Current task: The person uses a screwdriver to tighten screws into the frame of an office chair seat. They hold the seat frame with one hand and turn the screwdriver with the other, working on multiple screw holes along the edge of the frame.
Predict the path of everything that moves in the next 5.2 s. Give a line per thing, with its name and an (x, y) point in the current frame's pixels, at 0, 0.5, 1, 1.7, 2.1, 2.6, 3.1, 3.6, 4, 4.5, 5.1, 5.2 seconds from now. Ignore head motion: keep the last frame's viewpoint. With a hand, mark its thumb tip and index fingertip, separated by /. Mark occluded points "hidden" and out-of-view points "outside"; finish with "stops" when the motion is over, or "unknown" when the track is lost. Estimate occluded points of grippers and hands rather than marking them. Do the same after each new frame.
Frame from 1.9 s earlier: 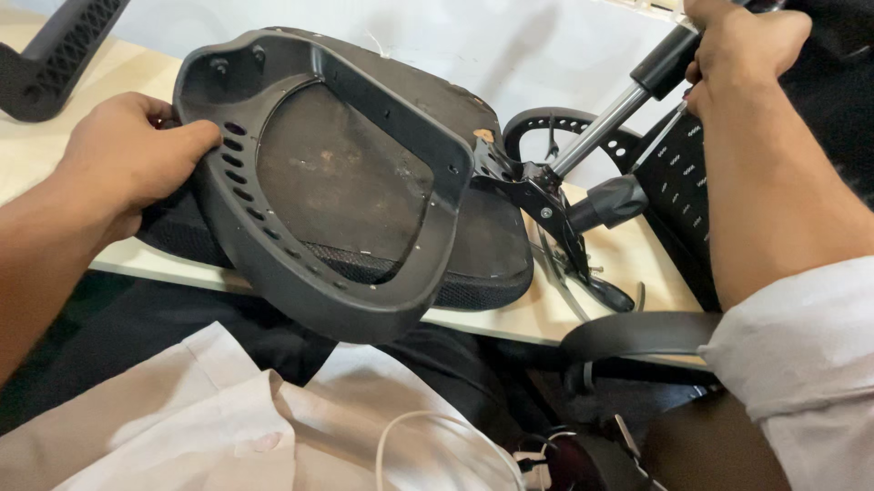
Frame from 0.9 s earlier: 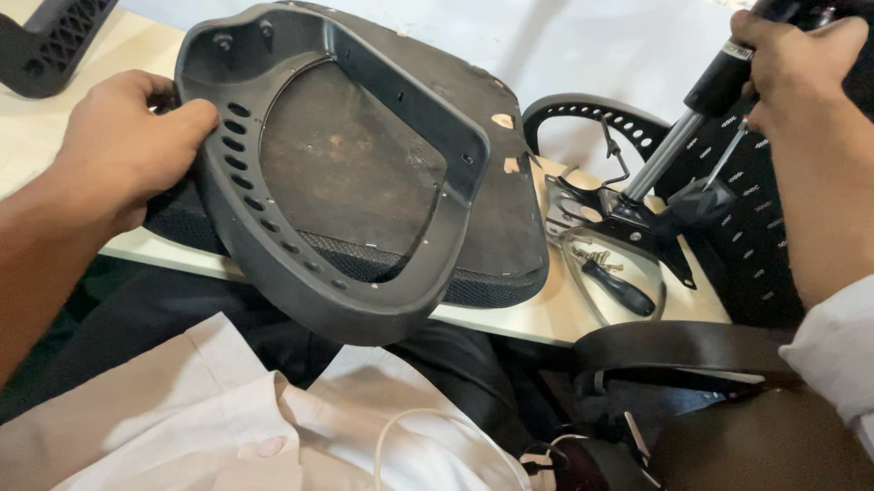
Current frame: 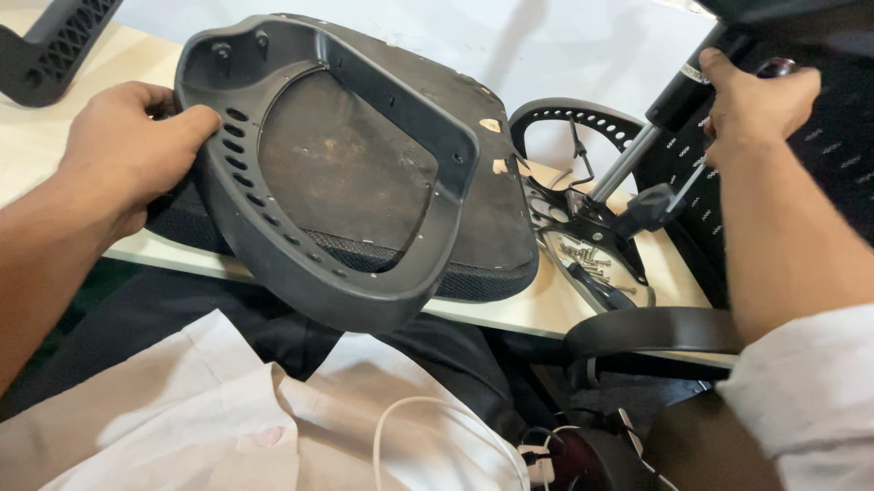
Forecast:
black perforated loop armrest frame: (249, 198) (262, 206) (265, 207) (260, 203) (260, 194) (269, 198) (276, 212) (260, 208) (216, 110) (277, 110) (266, 109) (266, 106)
red and black screwdriver: (707, 153) (575, 205) (576, 219) (446, 149) (396, 129) (367, 105) (390, 126) (462, 101) (458, 98) (421, 135) (405, 121) (422, 111)
left hand: (207, 117)/(182, 111) (249, 133)/(225, 104) (289, 141)/(281, 110) (235, 171)/(214, 140) (258, 201)/(194, 174) (284, 217)/(278, 239) (299, 231)/(311, 239) (247, 198)/(250, 201) (200, 115)/(198, 135) (281, 86)/(289, 68) (204, 225)/(204, 228) (198, 229)/(202, 226)
right hand: (710, 59)/(774, 75) (561, 232)/(569, 228) (554, 275)/(572, 267) (382, 41)/(401, 76) (390, 47)/(405, 22) (371, 32)/outside (399, 59)/outside (492, 37)/(546, 4) (491, 38)/(540, 15) (442, 83)/(491, 49) (430, 68)/(480, 29) (455, 55)/(510, 17)

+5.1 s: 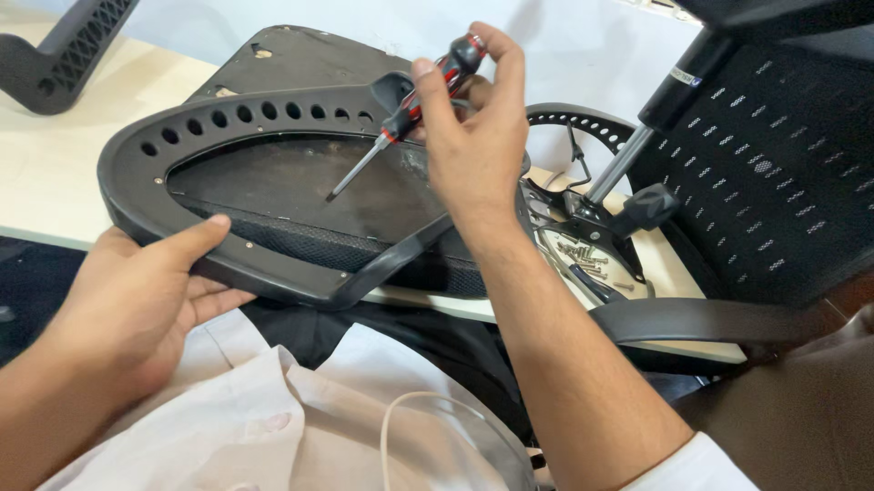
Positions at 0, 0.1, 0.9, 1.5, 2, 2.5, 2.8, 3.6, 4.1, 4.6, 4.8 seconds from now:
black perforated loop armrest frame: (266, 112) (266, 109) (324, 149) (349, 154) (350, 154) (344, 149) (339, 150) (340, 150) (335, 147) (341, 148) (343, 149)
red and black screwdriver: (402, 120) (417, 110) (382, 94) (408, 110) (392, 100) (382, 101) (381, 104) (379, 104) (364, 97) (381, 105) (378, 105)
left hand: (208, 225)/(207, 229) (203, 229)/(205, 227) (202, 238)/(207, 251) (283, 172)/(299, 147) (317, 178)/(323, 157) (298, 168)/(297, 152) (269, 174)/(255, 119) (225, 114)/(249, 124) (226, 116)/(249, 125) (230, 116)/(249, 119) (235, 122)/(251, 120)
right hand: (424, 68)/(471, 30) (448, 55)/(500, 18) (400, 52)/(457, 16) (421, 70)/(481, 27) (398, 62)/(454, 0) (380, 72)/(440, 20) (383, 77)/(443, 16) (379, 61)/(419, 7) (370, 75)/outside (386, 51)/(415, 2) (387, 71)/outside

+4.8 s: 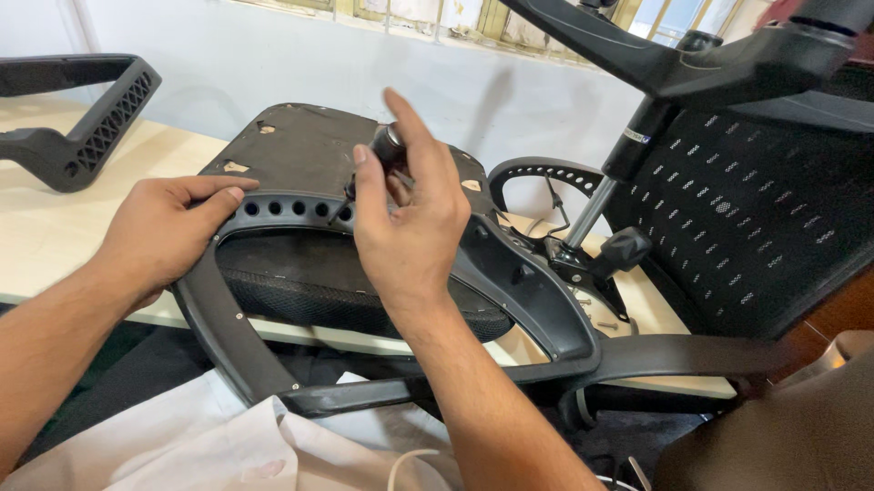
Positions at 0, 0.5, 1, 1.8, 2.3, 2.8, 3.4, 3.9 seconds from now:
black perforated loop armrest frame: (335, 211) (333, 211) (335, 210) (334, 212) (333, 210) (315, 211) (328, 214) (328, 210)
red and black screwdriver: (358, 181) (372, 187) (368, 180) (371, 184) (369, 180) (344, 183) (349, 154) (345, 169)
left hand: (237, 195)/(251, 191) (246, 212)/(253, 191) (273, 230)/(286, 192) (273, 236)/(280, 193) (274, 234)/(282, 192) (274, 237)/(283, 193) (324, 220)/(328, 212) (277, 240)/(296, 191)
right hand: (364, 153)/(388, 98) (382, 136)/(410, 126) (375, 136)/(409, 111) (386, 141)/(407, 117) (378, 139)/(406, 107) (368, 192)/(370, 139) (320, 138)/(365, 101) (348, 145)/(356, 108)

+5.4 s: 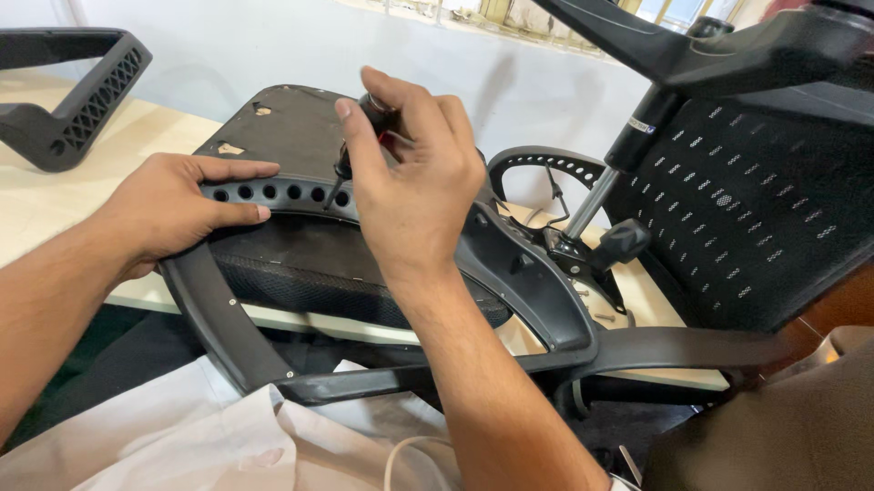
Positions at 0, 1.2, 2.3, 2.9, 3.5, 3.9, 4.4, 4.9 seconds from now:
red and black screwdriver: (348, 157) (361, 155) (343, 165) (360, 161) (365, 161) (375, 161) (374, 177) (367, 181)
right hand: (347, 106)/(368, 70) (373, 126)/(373, 79) (339, 144)/(351, 107) (374, 133)/(385, 87) (378, 122)/(387, 98) (387, 118)/(393, 106) (385, 130)/(402, 144) (332, 167)/(334, 141)

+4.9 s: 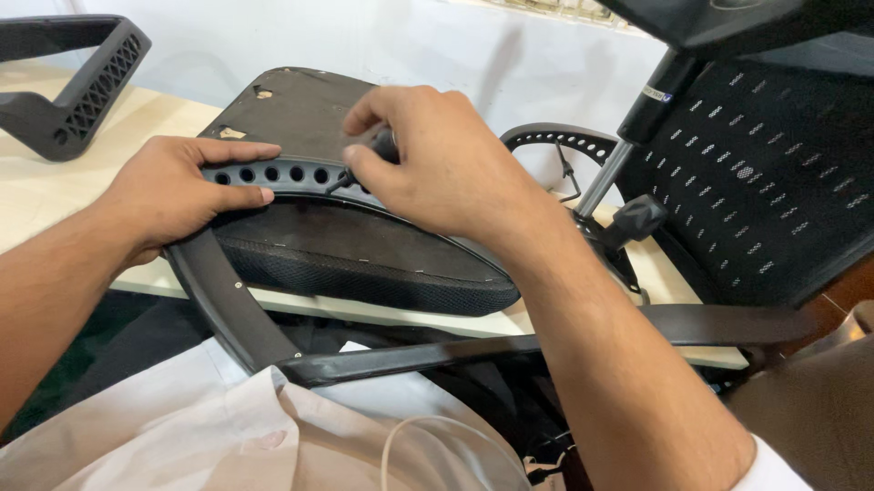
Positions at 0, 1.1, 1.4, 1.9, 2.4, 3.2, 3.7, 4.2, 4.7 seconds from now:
red and black screwdriver: (371, 155) (379, 153) (363, 166) (365, 139) (364, 155) (351, 131) stops
left hand: (265, 202)/(274, 157) (265, 203)/(273, 159) (265, 204)/(273, 160) (263, 210)/(278, 160) (293, 212)/(311, 184) (308, 201)/(315, 185) stops
right hand: (335, 141)/(336, 114) (378, 168)/(387, 155) (360, 123)/(396, 149) (343, 155)/(363, 129) (359, 113)/(406, 97) (349, 106)/(356, 32) (349, 80)/(346, 43) (344, 87)/(344, 51) (347, 89)/(347, 50)

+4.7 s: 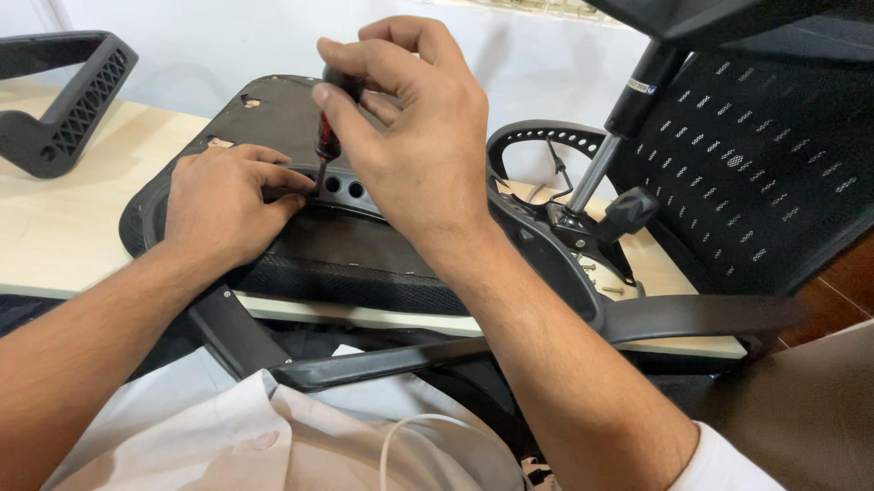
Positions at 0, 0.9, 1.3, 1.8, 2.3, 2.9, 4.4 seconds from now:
left hand: (299, 203)/(306, 190) (297, 201)/(305, 189) (239, 184)/(232, 147) (226, 173)/(230, 163) stops
right hand: (327, 90)/(325, 51) (348, 86)/(328, 32) (353, 83)/(348, 26) (344, 79)/(343, 39) (333, 85)/(334, 37) (353, 85)/(341, 26) (338, 100)/(321, 36)

